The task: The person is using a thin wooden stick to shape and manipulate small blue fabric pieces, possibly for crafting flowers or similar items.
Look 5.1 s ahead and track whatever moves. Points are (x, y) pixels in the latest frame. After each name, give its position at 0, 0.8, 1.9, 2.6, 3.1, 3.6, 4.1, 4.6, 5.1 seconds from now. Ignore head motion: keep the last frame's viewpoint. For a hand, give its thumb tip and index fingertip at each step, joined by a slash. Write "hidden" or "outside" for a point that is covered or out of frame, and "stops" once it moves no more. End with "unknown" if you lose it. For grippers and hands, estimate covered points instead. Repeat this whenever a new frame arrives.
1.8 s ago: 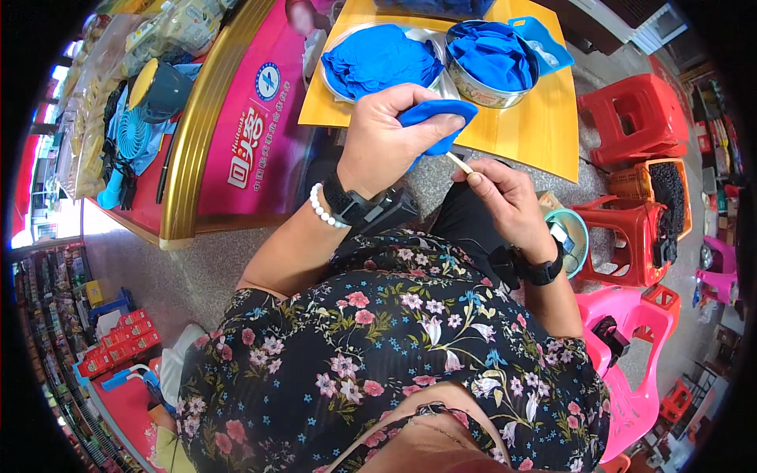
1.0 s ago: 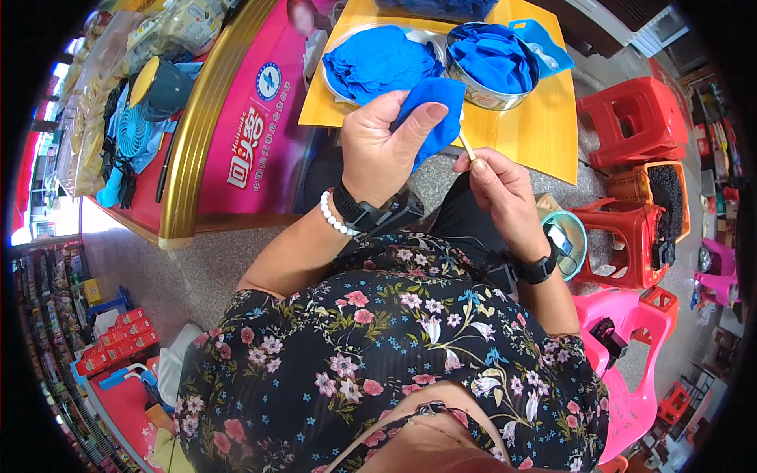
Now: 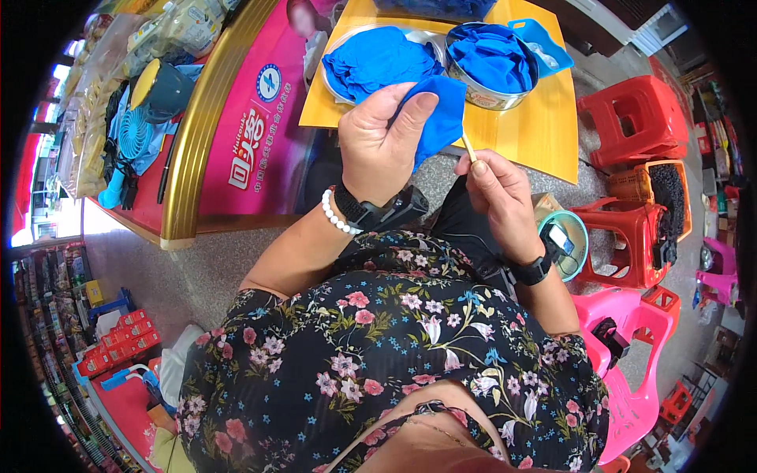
thin wooden stick: (467, 143) (478, 146) (467, 156) (465, 147) (485, 134) (477, 159) (473, 161) (472, 145) (464, 153)
small blue fabric piece: (439, 116) (450, 122) (440, 122) (434, 116) (449, 118) (449, 138) (446, 148) (431, 129) (432, 147)
left hand: (432, 100)/(430, 95) (434, 109)/(432, 89) (444, 107)/(447, 108) (429, 109)/(438, 95) (460, 180)/(467, 141) (457, 144)/(456, 138) (450, 132)/(447, 147) (414, 100)/(409, 102) (433, 121)/(431, 124)
right hand: (477, 163)/(459, 174) (484, 163)/(468, 165) (474, 168)/(457, 184) (484, 168)/(471, 180) (496, 156)/(484, 167) (481, 166)/(467, 172) (478, 170)/(463, 179) (483, 166)/(472, 167) (474, 171)/(462, 172)

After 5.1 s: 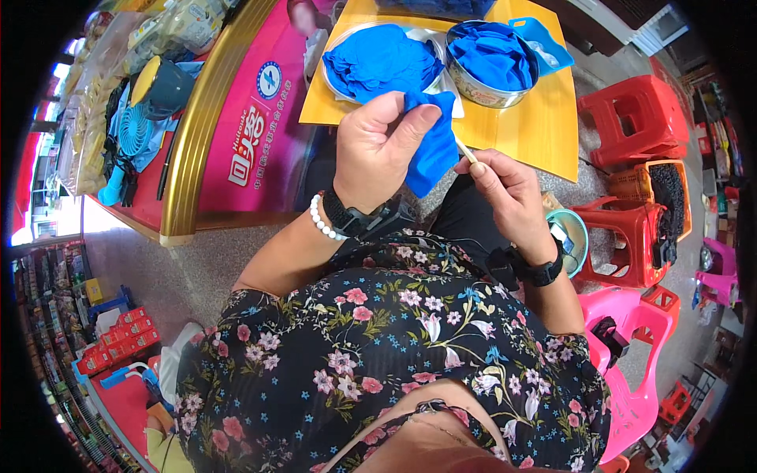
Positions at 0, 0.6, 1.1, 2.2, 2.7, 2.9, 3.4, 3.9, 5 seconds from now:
small blue fabric piece: (432, 142) (436, 144) (445, 129) (449, 139) (456, 136) (452, 127) (464, 132) (440, 131) (448, 132)
left hand: (433, 116)/(431, 119) (451, 128)/(456, 122) (428, 103)/(434, 112) (429, 92)/(430, 87) (432, 100)/(424, 105) (425, 85)/(429, 76) (439, 92)/(433, 91) (418, 84)/(428, 78) (457, 137)/(448, 140)

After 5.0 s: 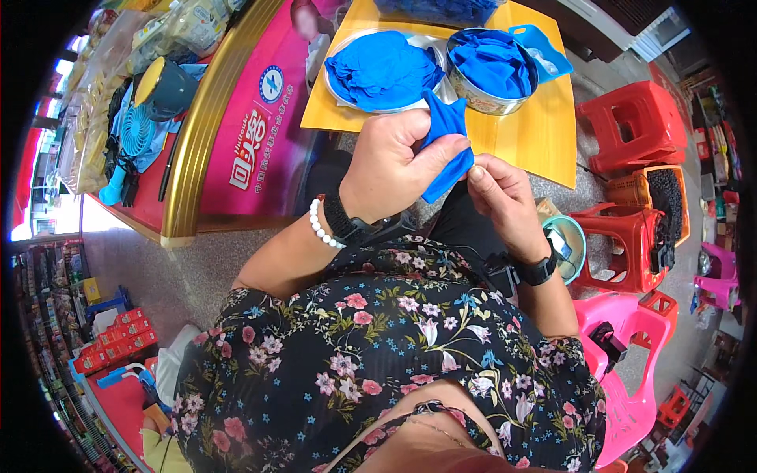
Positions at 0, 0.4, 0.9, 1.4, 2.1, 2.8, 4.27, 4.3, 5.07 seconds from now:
thin wooden stick: hidden (466, 147) (468, 155) (465, 151) (474, 151) (479, 155) (548, 121) (550, 121) (550, 69)
small blue fabric piece: (448, 140) (431, 120) (439, 147) (432, 144) (445, 125) (457, 132) (472, 134) stops
left hand: (457, 144)/(448, 147) (428, 102)/(430, 98) (452, 141)/(448, 144) (445, 134)/(444, 139) (423, 96)/(423, 94) (446, 124)/(434, 130) (426, 129)/(428, 118) (428, 135)/(431, 124) (442, 138)/(443, 92)
right hand: (475, 168)/(456, 175) (475, 171)/(460, 175) (477, 174)/(462, 174) (474, 170)/(461, 173) (481, 165)/(463, 174) (479, 162)/(463, 163) (504, 141)/(503, 139) (509, 139)/(508, 138) (504, 129)/(493, 122)

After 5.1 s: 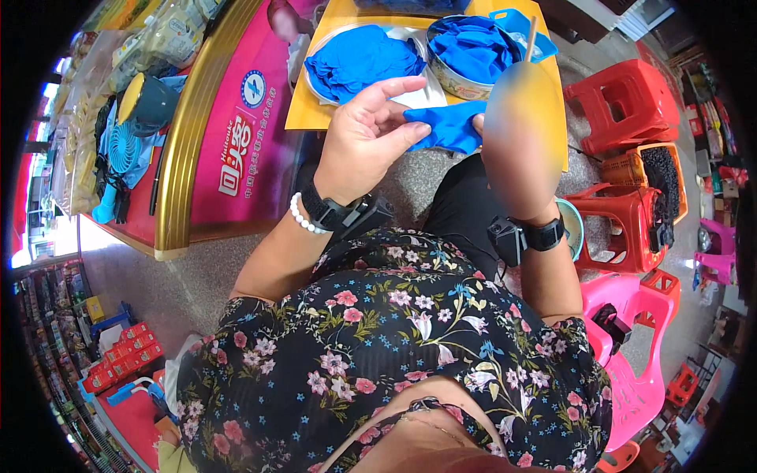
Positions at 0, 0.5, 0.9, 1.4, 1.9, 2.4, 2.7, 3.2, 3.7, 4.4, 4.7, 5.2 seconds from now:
thin wooden stick: (530, 50) (558, 70) (530, 102) (539, 99) (531, 99) (514, 98) (505, 94) (491, 78) (446, 142) (441, 129) (437, 125) (480, 97)
small blue fabric piece: (450, 125) (452, 115) (449, 118) (461, 113) (456, 112) (425, 97) (428, 107) (412, 127) (383, 100) (409, 113) (407, 105) (403, 116)
left hand: (424, 129)/(421, 83) (380, 89)/(392, 94) (417, 111)/(414, 119) (426, 126)/(427, 138) (414, 97)/(423, 103) (384, 83)/(394, 92) (384, 92)/(394, 94) (421, 116)/(424, 108) (365, 71)/(376, 68) (405, 89)/(403, 99) (404, 83)/(397, 106) (409, 102)/(411, 102)
right hand: (487, 115)/(476, 109) (506, 106)/(500, 107) (490, 108)/(486, 109) (503, 100)/(498, 100) (498, 101)/(494, 103) (498, 103)/(477, 95) (476, 102)/(468, 104) (465, 108)/(460, 101) (475, 171)/(464, 172) (449, 152)/(435, 159) (451, 143)/(436, 158) (472, 135)/(465, 139)

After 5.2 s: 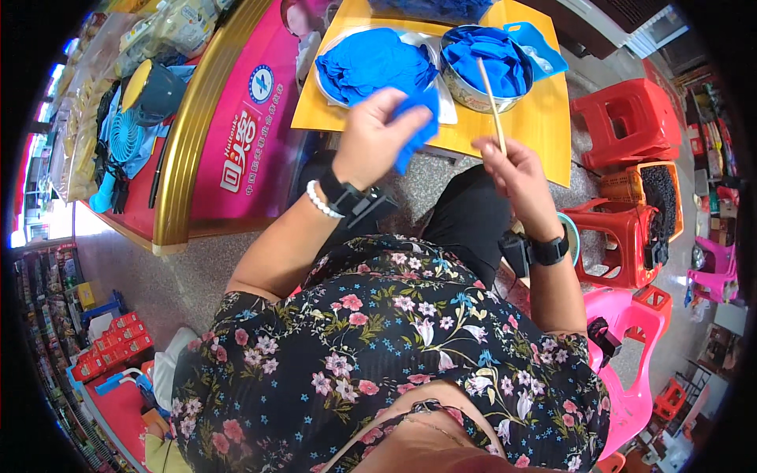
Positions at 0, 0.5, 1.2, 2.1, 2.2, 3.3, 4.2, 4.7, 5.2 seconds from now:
thin wooden stick: (494, 112) (536, 43) (506, 43) (490, 114) (492, 108) (499, 119) (453, 114) (487, 111) (474, 112)
small blue fabric piece: (418, 125) (493, 66) hidden hidden hidden hidden hidden hidden hidden
small blue fabric piece: hidden hidden hidden (373, 46) (373, 54) (434, 129) (439, 141) (447, 143) (440, 150)
left hand: (426, 112)/(427, 112) (386, 110)/(382, 111) (374, 89)/(376, 71) (343, 56)/(343, 52) (355, 62)/(355, 56) (420, 143)/(425, 143) (436, 137)/(442, 142) (439, 150)/(441, 144) (439, 141)/(442, 140)
right hand: (484, 149)/(476, 152) (518, 61)/(527, 65) (515, 71)/(515, 68) (497, 140)/(502, 147) (490, 138)/(493, 147) (465, 133)/(465, 138) (429, 161)/(438, 146) (448, 149)/(454, 153) (435, 159)/(450, 160)

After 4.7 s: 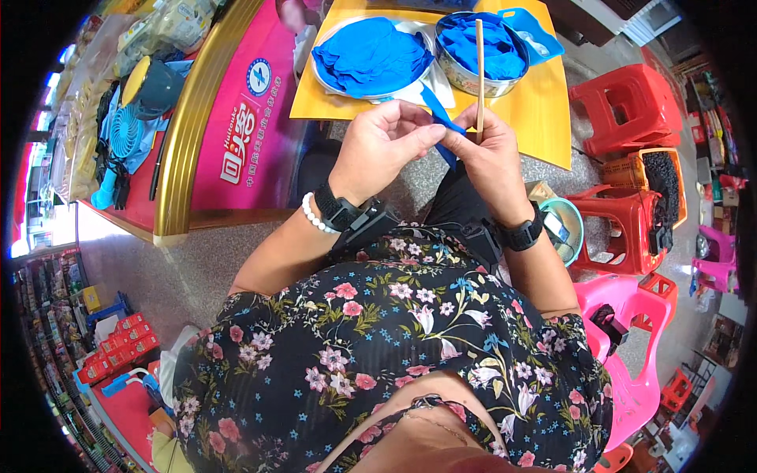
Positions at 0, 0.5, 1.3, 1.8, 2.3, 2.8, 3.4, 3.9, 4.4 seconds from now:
thin wooden stick: (480, 90) (468, 92) (462, 84) (474, 88) (470, 83) (456, 81) (474, 79) (463, 81) (498, 80)
small blue fabric piece: (442, 123) (436, 131) (434, 103) (427, 112) (426, 123) (427, 125) (426, 129) (434, 137) (443, 131)
left hand: (434, 130)/(437, 124) (434, 121)/(438, 120) (423, 107)/(423, 100) (426, 107)/(431, 91) (419, 110)/(423, 100) (425, 111)/(432, 96) (432, 112)/(440, 109) (428, 119)/(442, 110) (435, 114)/(453, 109)
right hand: (443, 129)/(450, 132) (431, 140)/(446, 141) (431, 122)/(436, 129) (434, 131)/(438, 130) (436, 130)/(431, 121) (427, 142)/(426, 137) (436, 135)/(441, 135) (444, 119)/(450, 125) (463, 118)/(467, 112)

